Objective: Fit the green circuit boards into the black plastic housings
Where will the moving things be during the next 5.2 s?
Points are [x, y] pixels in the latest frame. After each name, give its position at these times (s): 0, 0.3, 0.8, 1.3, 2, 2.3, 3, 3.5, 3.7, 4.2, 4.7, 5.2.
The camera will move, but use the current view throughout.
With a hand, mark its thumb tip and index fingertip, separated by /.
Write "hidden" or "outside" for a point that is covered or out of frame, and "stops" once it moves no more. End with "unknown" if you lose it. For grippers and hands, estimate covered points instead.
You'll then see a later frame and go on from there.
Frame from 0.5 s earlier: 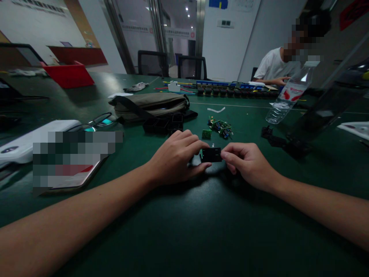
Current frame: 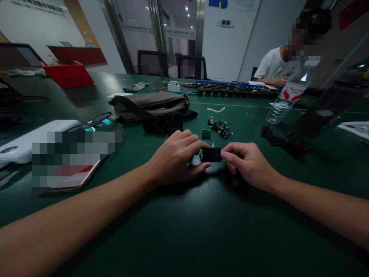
left hand: [210, 164]/[208, 150] [210, 164]/[209, 148] [212, 167]/[216, 149] [212, 168]/[219, 151] [209, 163]/[213, 144] [210, 163]/[210, 146] [211, 163]/[210, 148] [210, 160]/[206, 151] [211, 161]/[207, 154] [212, 161]/[206, 154] [205, 154]/[202, 153] [205, 153]/[203, 153]
right hand: [219, 156]/[222, 163] [218, 156]/[222, 162] [217, 158]/[220, 166] [217, 165]/[224, 180] [222, 154]/[225, 161] [222, 153]/[225, 159] [223, 152]/[225, 160] [224, 153]/[228, 161] [224, 153]/[227, 161] [223, 153]/[227, 161] [224, 153]/[228, 162] [222, 157]/[226, 163]

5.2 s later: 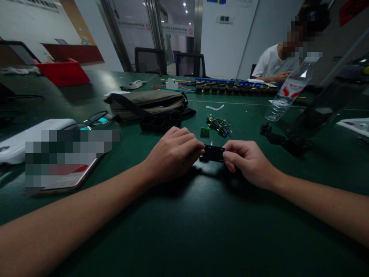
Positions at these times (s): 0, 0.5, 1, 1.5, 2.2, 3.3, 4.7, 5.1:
left hand: [203, 151]/[201, 151] [201, 151]/[200, 151] [201, 149]/[201, 149] [202, 150]/[201, 150] [201, 151]/[201, 151] [203, 157]/[203, 157] stops
right hand: [221, 155]/[225, 162] [221, 154]/[224, 160] [220, 155]/[222, 160] [220, 155]/[222, 159] [221, 155]/[222, 160] [221, 154]/[221, 158] [220, 153]/[221, 157] [220, 153]/[216, 143]

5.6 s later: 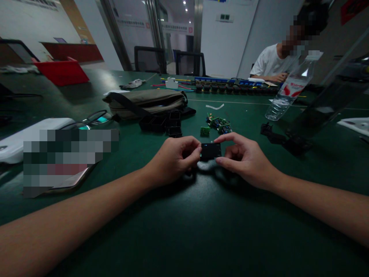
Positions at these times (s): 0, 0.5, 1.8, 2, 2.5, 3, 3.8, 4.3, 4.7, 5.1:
left hand: [203, 151]/[200, 158] [205, 152]/[203, 157] [204, 149]/[201, 156] [205, 150]/[202, 157] [205, 151]/[202, 158] [206, 152]/[202, 158] [205, 153]/[202, 158] [205, 153]/[202, 158] [205, 156]/[205, 161] [211, 164]/[209, 168]
right hand: [215, 163]/[214, 145] [215, 161]/[214, 144] [219, 154]/[215, 145] [219, 153]/[220, 157] [220, 152]/[222, 158] [220, 152]/[222, 158] [220, 152]/[222, 157] [220, 152]/[221, 157] [220, 152]/[221, 157] [217, 153]/[213, 154]

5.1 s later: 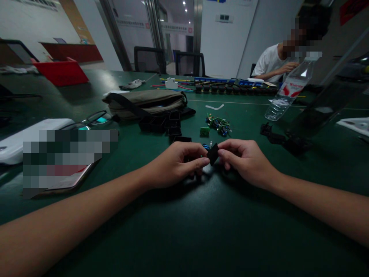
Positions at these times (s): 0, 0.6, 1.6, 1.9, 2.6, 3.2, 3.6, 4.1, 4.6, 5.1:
left hand: [210, 164]/[208, 168] [210, 166]/[203, 173] [208, 157]/[201, 159] [207, 157]/[203, 158] [207, 155]/[202, 160] [205, 154]/[203, 160] [204, 153]/[202, 160] [206, 155]/[203, 160] [205, 153]/[205, 155] [205, 152]/[203, 157]
right hand: [217, 153]/[212, 154] [214, 165]/[212, 173] [216, 153]/[221, 159] [217, 152]/[222, 159] [218, 152]/[223, 161] [219, 151]/[221, 159] [220, 147]/[225, 161] [219, 150]/[222, 159] stops

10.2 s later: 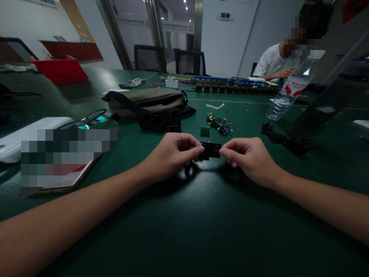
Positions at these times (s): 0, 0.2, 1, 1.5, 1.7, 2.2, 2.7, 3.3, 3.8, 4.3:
black plastic housing cover: [212, 150] [212, 149] [211, 149] [211, 148] [211, 148] [211, 148] [212, 148] [212, 148] [217, 145] [218, 147]
left hand: [206, 152]/[202, 154] [206, 150]/[203, 152] [204, 150]/[201, 153] [205, 150]/[202, 152] [205, 150]/[202, 153] [205, 150]/[202, 154] [205, 150]/[201, 154] [204, 152]/[200, 155] [199, 153]/[200, 137] [202, 157]/[197, 147]
right hand: [219, 152]/[220, 157] [219, 151]/[220, 156] [219, 151]/[219, 155] [219, 151]/[219, 155] [219, 151]/[219, 155] [219, 151]/[219, 155] [219, 151]/[220, 154] [219, 151]/[222, 154] [225, 149]/[227, 153] [226, 149]/[228, 154]

